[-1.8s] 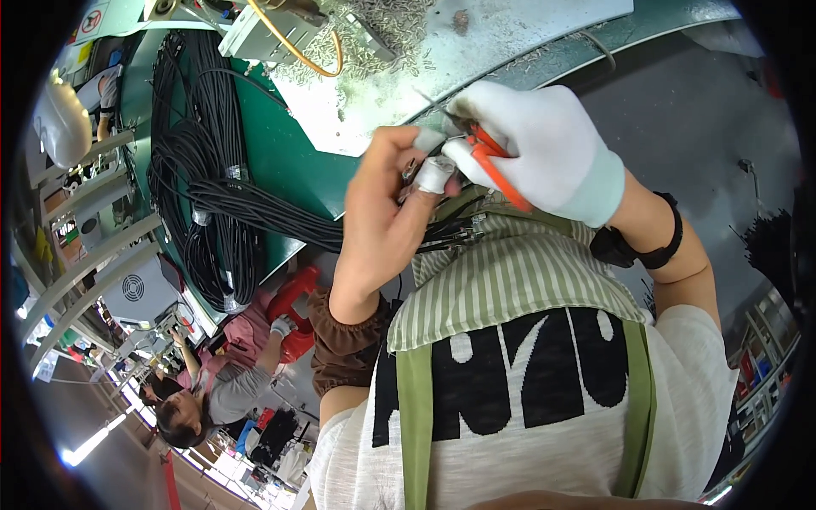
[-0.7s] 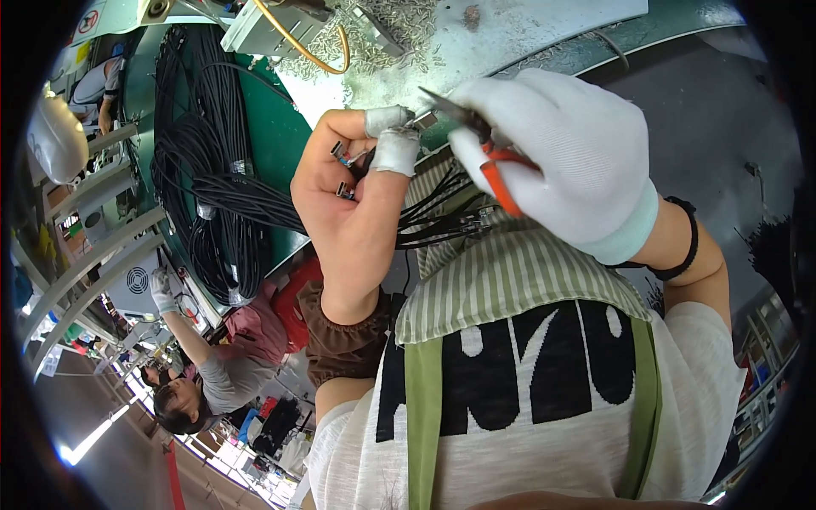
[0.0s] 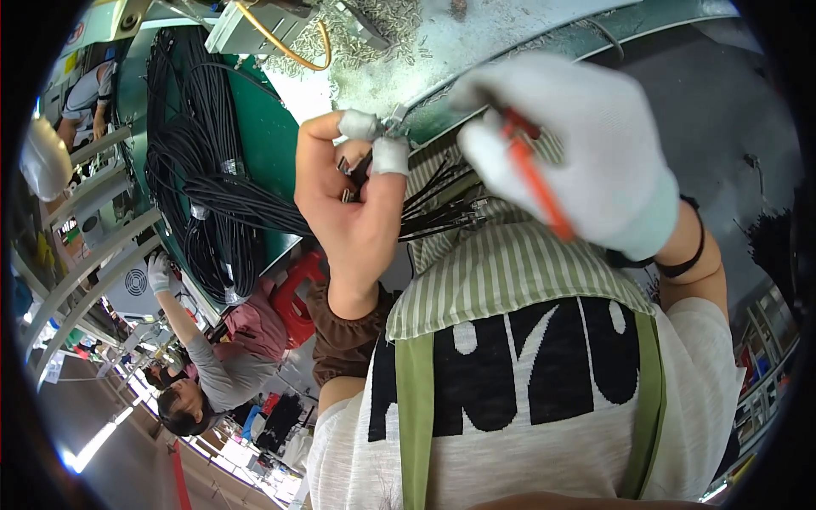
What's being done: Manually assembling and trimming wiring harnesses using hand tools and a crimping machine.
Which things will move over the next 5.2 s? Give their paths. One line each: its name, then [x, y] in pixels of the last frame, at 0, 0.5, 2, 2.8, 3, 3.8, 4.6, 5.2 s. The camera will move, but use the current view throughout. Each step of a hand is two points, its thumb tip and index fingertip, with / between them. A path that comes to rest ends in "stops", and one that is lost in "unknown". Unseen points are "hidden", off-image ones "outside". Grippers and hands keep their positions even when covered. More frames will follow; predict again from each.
orange-handled scissors: [518, 147] [472, 180] [385, 27] [504, 33] [447, 112] [539, 173] [455, 144] [460, 141]
small bunch of black cables with metal connectors: [361, 166] [375, 182] [296, 85] [331, 142] [382, 170] [445, 199] [337, 163] [331, 166]
left hand: [410, 148]/[382, 119] [406, 155]/[379, 126] [325, 65]/[322, 64] [340, 123]/[349, 106] [420, 157]/[430, 112] [432, 214]/[462, 199] [379, 122]/[365, 106] [367, 124]/[346, 100]
right hand: [490, 122]/[491, 99] [442, 177]/[454, 164] [358, 47]/[383, 47] [449, 47]/[470, 36] [414, 123]/[425, 96] [502, 162]/[511, 204] [461, 129]/[459, 104] [450, 119]/[457, 107]

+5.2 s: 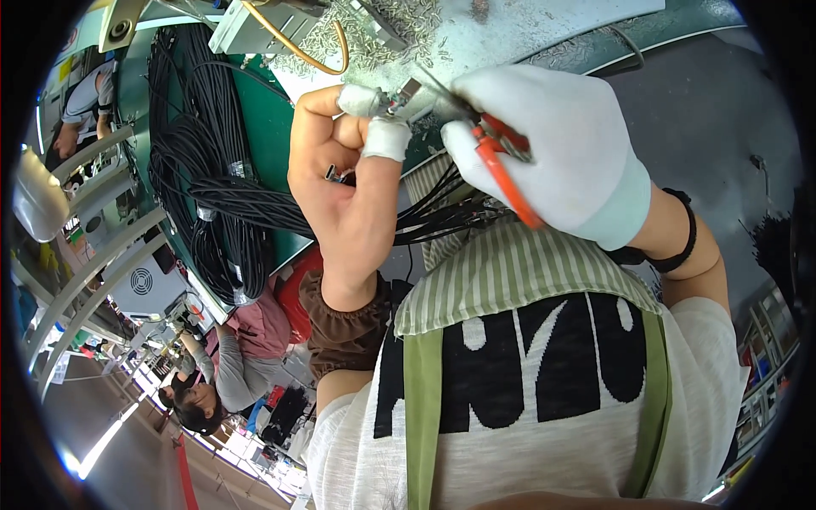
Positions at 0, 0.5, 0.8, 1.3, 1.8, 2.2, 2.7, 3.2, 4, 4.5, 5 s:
orange-handled scissors: [485, 143] [505, 165] [502, 161] [495, 166] [494, 166] [486, 174] [439, 184] [407, 195] [412, 37] [395, 66] [413, 61]
small bunch of black cables with metal connectors: [352, 166] [357, 168] [356, 169] [348, 167] [352, 173] [331, 173] [363, 200] [354, 203] [328, 90] [331, 113] [342, 109]
left hand: [389, 123]/[366, 98] [389, 124]/[363, 101] [385, 126]/[358, 101] [378, 128]/[354, 108] [384, 129]/[358, 110] [355, 134]/[336, 114] [380, 169]/[354, 153] [376, 181]/[351, 170] [348, 73]/[349, 82] [355, 109]/[344, 99] [373, 105]/[364, 109]
right hand: [475, 122]/[481, 109] [489, 171]/[493, 211] [475, 169]/[488, 210] [462, 177]/[489, 211] [472, 172]/[475, 207] [451, 206]/[462, 208] [424, 180]/[426, 166] [399, 174]/[406, 166] [374, 42]/[409, 53] [360, 77]/[403, 87] [375, 71]/[418, 88]

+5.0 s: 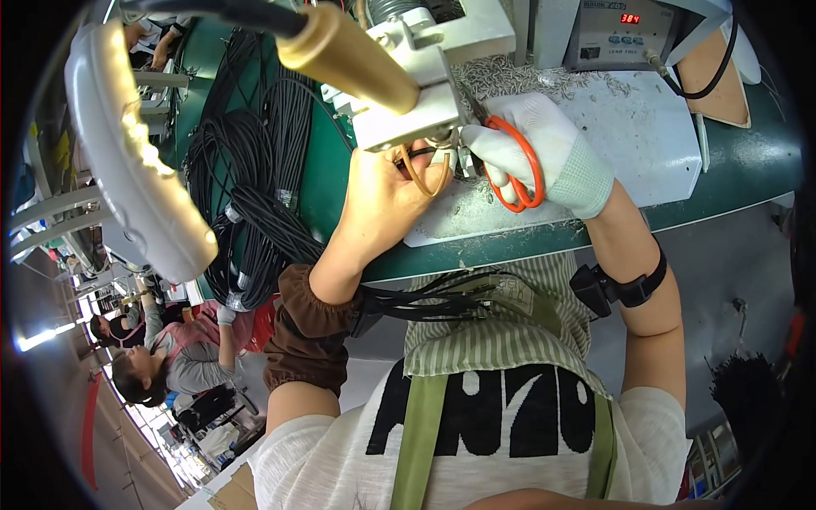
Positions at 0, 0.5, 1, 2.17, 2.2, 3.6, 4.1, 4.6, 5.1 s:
orange-handled scissors: [500, 143] [615, 210] [590, 253] [624, 254] [627, 252] [468, 290] [521, 292] [480, 286] [480, 302]
small bunch of black cables with metal connectors: [416, 154] [434, 213] [500, 291] [536, 300] [537, 296] [393, 264] [362, 259] [380, 273] [397, 287]
left hand: [445, 162]/[437, 163] [435, 227]/[439, 199] [499, 300]/[497, 281] [541, 332]/[550, 315] [541, 328]/[550, 313] [422, 266]/[404, 243] [412, 249]/[390, 227] [413, 259]/[385, 235] [423, 269]/[399, 248]
right hand: [466, 137]/[493, 166] [592, 185]/[590, 173] [576, 221]/[565, 221] [611, 240]/[595, 213] [612, 238]/[598, 210] [477, 272]/[468, 259] [474, 286]/[475, 272] [463, 282]/[463, 261] [456, 290]/[455, 280]

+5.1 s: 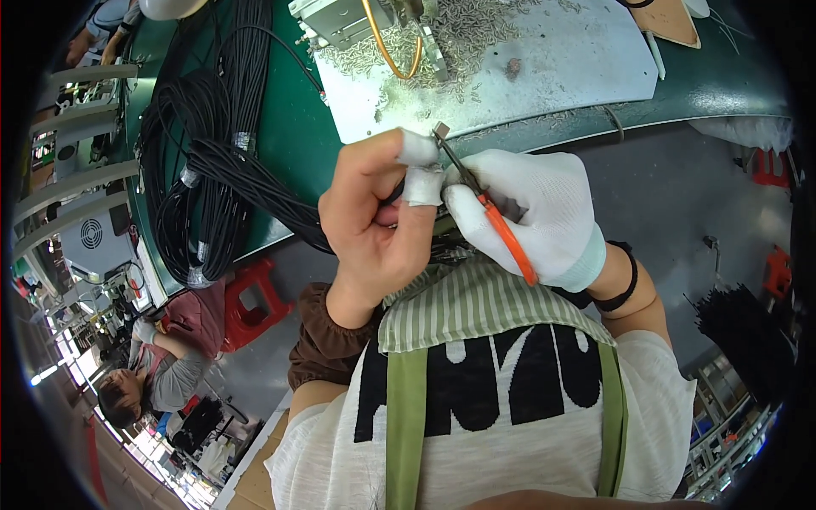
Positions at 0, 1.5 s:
orange-handled scissors: [488, 207] [434, 75]
small bunch of black cables with metal connectors: [398, 190] [345, 89]
left hand: [424, 170]/[401, 140] [372, 87]/[364, 76]
right hand: [461, 194]/[458, 185] [396, 70]/[418, 91]

